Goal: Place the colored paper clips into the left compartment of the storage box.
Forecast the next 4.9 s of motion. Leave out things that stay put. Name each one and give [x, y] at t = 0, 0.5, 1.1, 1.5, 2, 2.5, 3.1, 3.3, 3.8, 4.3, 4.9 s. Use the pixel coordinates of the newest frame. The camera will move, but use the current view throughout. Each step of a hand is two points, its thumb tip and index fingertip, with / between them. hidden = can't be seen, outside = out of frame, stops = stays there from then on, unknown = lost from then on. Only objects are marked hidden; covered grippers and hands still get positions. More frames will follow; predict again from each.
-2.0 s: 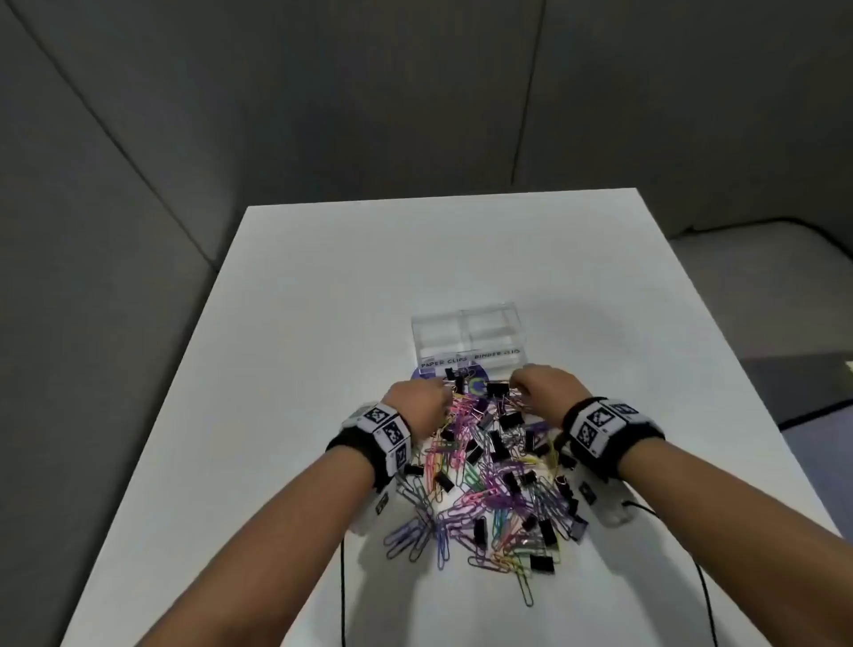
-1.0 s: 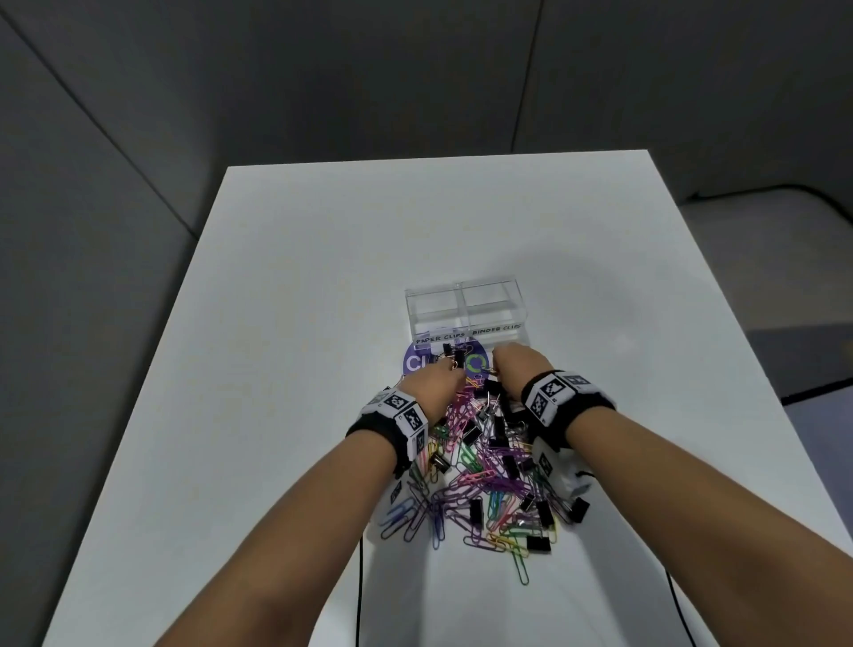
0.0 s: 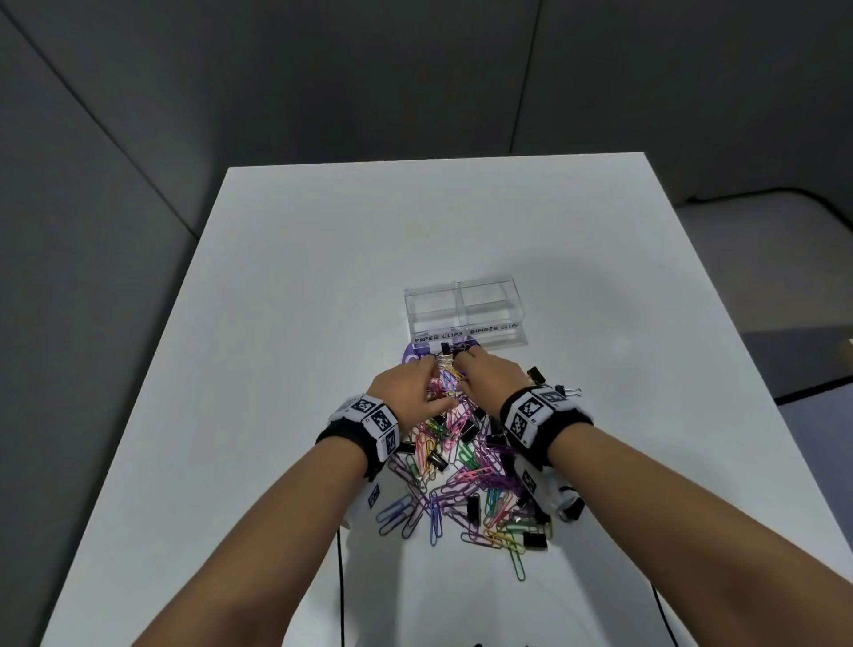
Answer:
bunch of pink paper clips: hidden hidden hidden hidden hidden [415, 303] [446, 295] [450, 322] [436, 321] stops
small bunch of colored paper clips: hidden hidden hidden hidden hidden [440, 296] [435, 320] hidden hidden hidden hidden
left hand: [458, 395]/[436, 370] [437, 366]/[424, 383] [414, 377]/[418, 374] [438, 382]/[439, 365] [440, 387]/[430, 375] [416, 301]/[407, 301] [438, 292]/[441, 288] [445, 321]/[455, 307] [461, 407]/[481, 384] [435, 400]/[439, 385] [440, 403]/[440, 398]
right hand: [459, 377]/[459, 362] [487, 360]/[486, 360] [489, 351]/[514, 370] [465, 374]/[468, 380] [482, 398]/[487, 400] [446, 302]/[443, 296] [479, 306]/[468, 308] [515, 339]/[505, 341] [537, 402]/[539, 385] [517, 391]/[522, 391] [521, 397]/[515, 395]

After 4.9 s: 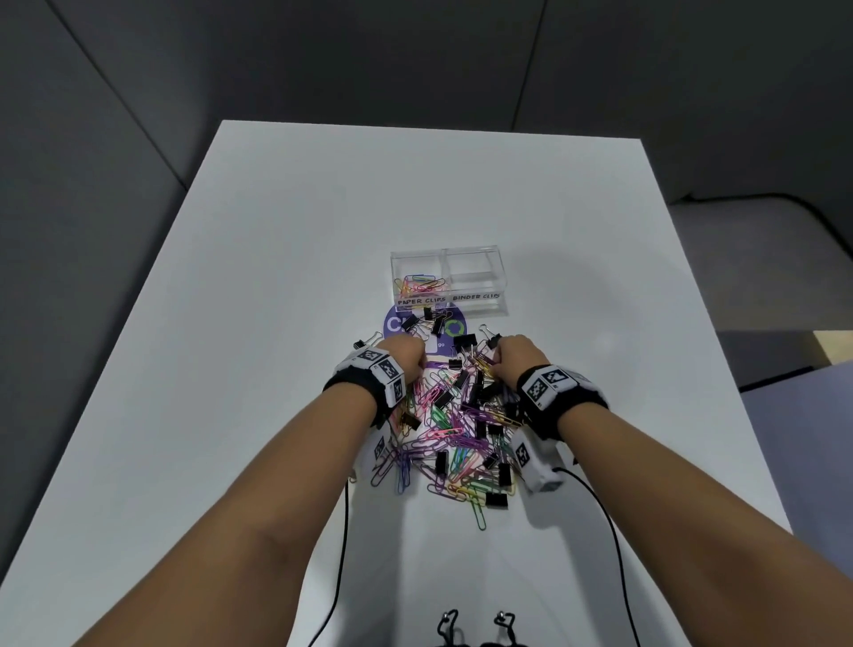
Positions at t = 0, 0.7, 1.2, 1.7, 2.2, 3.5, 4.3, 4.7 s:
left hand: [418, 365]/[419, 361] [423, 344]/[425, 347] [409, 338]/[422, 337] [449, 362]/[446, 346] [432, 362]/[429, 362] [441, 392]/[430, 382] [413, 351]/[418, 356] [402, 341]/[397, 342]
right hand: [498, 364]/[492, 362] [504, 361]/[499, 364] [503, 346]/[495, 352] [475, 369]/[486, 359] [477, 359]/[486, 360] [476, 366]/[483, 354] [478, 372]/[475, 371] [482, 354]/[489, 369]

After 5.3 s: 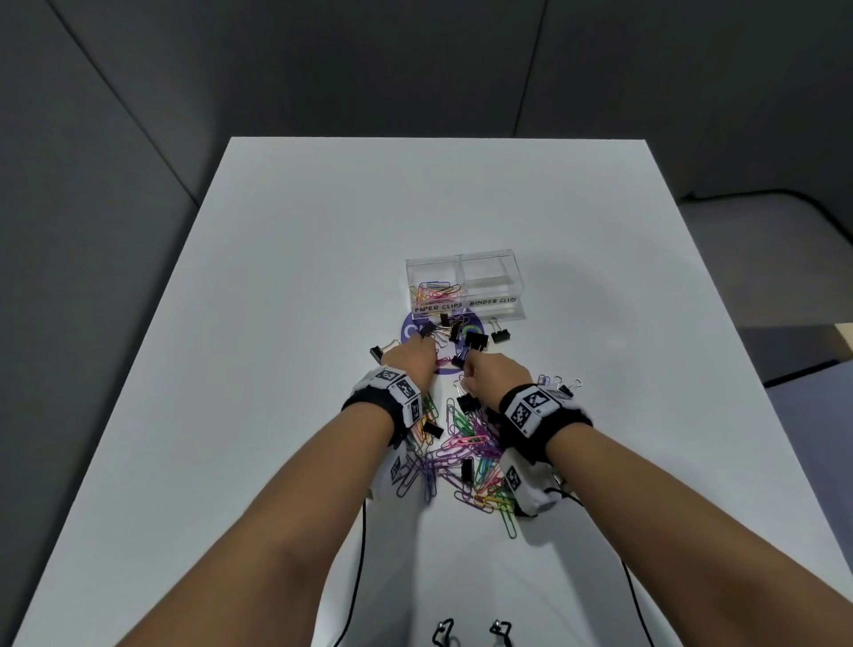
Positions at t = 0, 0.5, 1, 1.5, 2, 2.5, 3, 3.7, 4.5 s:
bunch of pink and purple paper clips: hidden hidden [403, 275] [451, 295] [435, 289] stops
left hand: [427, 363]/[423, 352] [414, 313]/[417, 312] [388, 267]/[394, 266] [449, 289]/[451, 283] [403, 372]/[413, 360] [403, 373]/[412, 370] [412, 385]/[411, 370] [431, 413]/[439, 374] [424, 396]/[424, 380]
right hand: [468, 376]/[470, 372] [457, 329]/[461, 334] [432, 270]/[421, 253] [475, 340]/[475, 344] [475, 389]/[481, 380] [488, 372]/[491, 371] [466, 378]/[467, 373] [475, 377]/[469, 368] [450, 405]/[468, 391]

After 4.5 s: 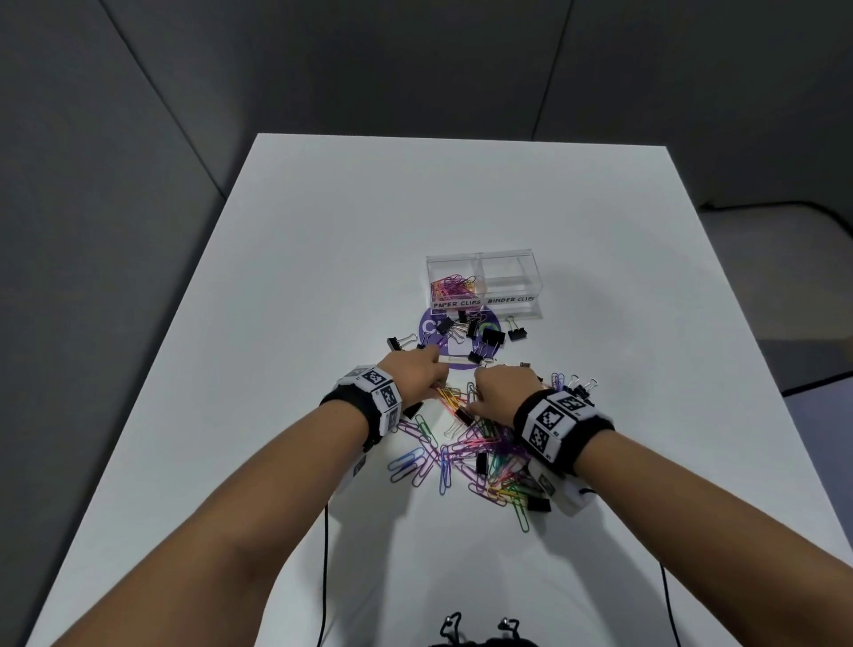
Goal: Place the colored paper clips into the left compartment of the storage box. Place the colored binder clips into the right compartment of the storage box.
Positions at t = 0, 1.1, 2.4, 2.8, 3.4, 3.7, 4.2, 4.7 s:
left hand: [441, 389]/[440, 375] [445, 372]/[424, 369] [446, 369]/[442, 353] [431, 326]/[438, 323] [455, 268]/[456, 269] [451, 293]/[454, 291] [418, 357]/[416, 351] [428, 360]/[427, 355]
right hand: [466, 399]/[484, 387] [487, 359]/[489, 369] [480, 376]/[485, 370] [468, 310]/[474, 319] [482, 271]/[479, 277] [492, 321]/[497, 330] [490, 389]/[494, 385] [484, 368]/[487, 367]

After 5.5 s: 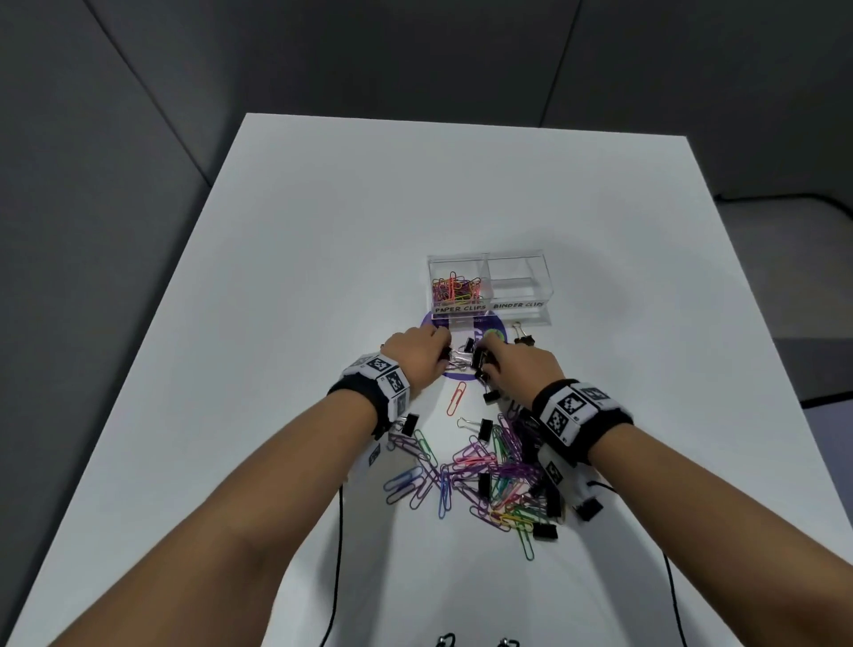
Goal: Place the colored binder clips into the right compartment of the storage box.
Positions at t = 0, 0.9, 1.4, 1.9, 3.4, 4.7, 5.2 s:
left hand: [447, 355]/[444, 337] [431, 372]/[421, 366] [432, 374]/[440, 360] [459, 392]/[441, 380] [431, 444]/[426, 427] [441, 453]/[423, 436] [442, 379]/[431, 375]
right hand: [486, 359]/[483, 340] [493, 367]/[491, 361] [502, 353]/[503, 352] [499, 368]/[499, 366] [472, 446]/[472, 439] [472, 448]/[483, 436] [472, 395]/[487, 402]

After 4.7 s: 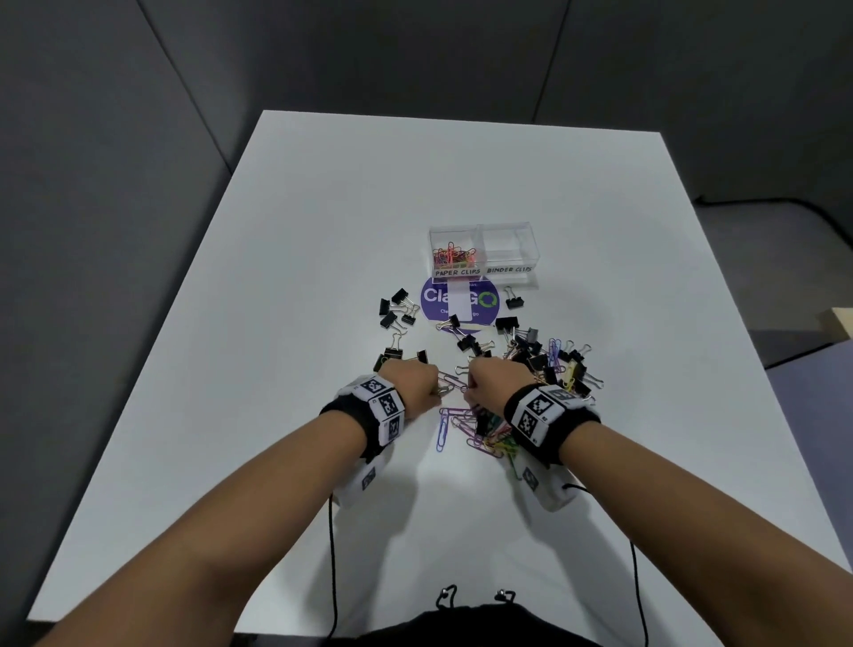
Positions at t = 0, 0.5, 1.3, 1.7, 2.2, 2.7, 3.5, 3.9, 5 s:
bunch of mixed paper clips: hidden hidden [463, 232] [472, 250] [455, 254] stops
left hand: [441, 393]/[425, 381] [442, 325]/[432, 325] [454, 231]/[446, 229] [458, 250]/[465, 246] [395, 408]/[412, 369] [416, 380]/[415, 375] [416, 365]/[440, 346] [434, 365]/[419, 369] [408, 374]/[415, 377]
right hand: [469, 389]/[478, 381] [468, 340]/[482, 343] [485, 240]/[477, 235] [500, 318]/[492, 315] [463, 422]/[464, 384] [474, 395]/[477, 382] [478, 357]/[483, 366] [483, 347]/[485, 347] [471, 365]/[475, 375]

